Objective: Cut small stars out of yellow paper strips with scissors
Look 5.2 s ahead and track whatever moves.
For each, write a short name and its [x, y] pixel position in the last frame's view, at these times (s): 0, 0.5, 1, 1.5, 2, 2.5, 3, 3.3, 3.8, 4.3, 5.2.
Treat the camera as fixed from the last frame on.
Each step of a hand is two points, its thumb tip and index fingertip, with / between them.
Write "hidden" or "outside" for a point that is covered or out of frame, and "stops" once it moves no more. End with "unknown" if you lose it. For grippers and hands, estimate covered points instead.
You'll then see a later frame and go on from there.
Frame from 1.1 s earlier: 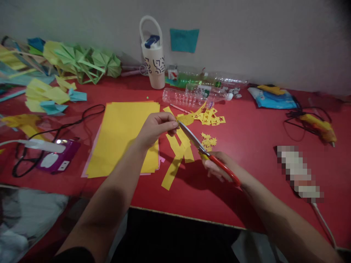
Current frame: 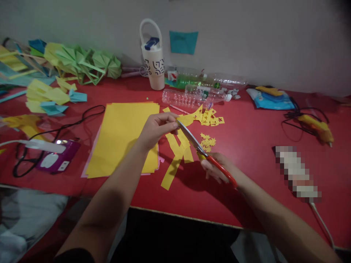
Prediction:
red-handled scissors: [206, 153] [206, 153] [206, 153] [227, 133] [241, 128] [232, 130] [221, 136] [220, 138] [208, 148] stops
yellow paper strip with star cutouts: [189, 119] [189, 119] [188, 126] [204, 149] [225, 134] [218, 142] [209, 144] [202, 142] [181, 122] [183, 125] [183, 125]
left hand: [178, 125]/[174, 130] [179, 127]/[175, 130] [179, 127]/[175, 129] [193, 144]/[189, 146] [204, 141]/[199, 146] [212, 142]/[211, 140] [208, 145]/[207, 143] [202, 138]/[197, 136] [183, 121]/[177, 121] [184, 123]/[179, 124] [186, 123]/[181, 123]
right hand: [194, 163]/[207, 168] [197, 162]/[208, 170] [194, 163]/[208, 169] [211, 140]/[216, 147] [222, 130]/[232, 141] [215, 135]/[223, 143] [207, 141]/[214, 146] [209, 142]/[214, 149] [197, 156]/[211, 159] [199, 159]/[210, 162] [200, 154]/[211, 162]

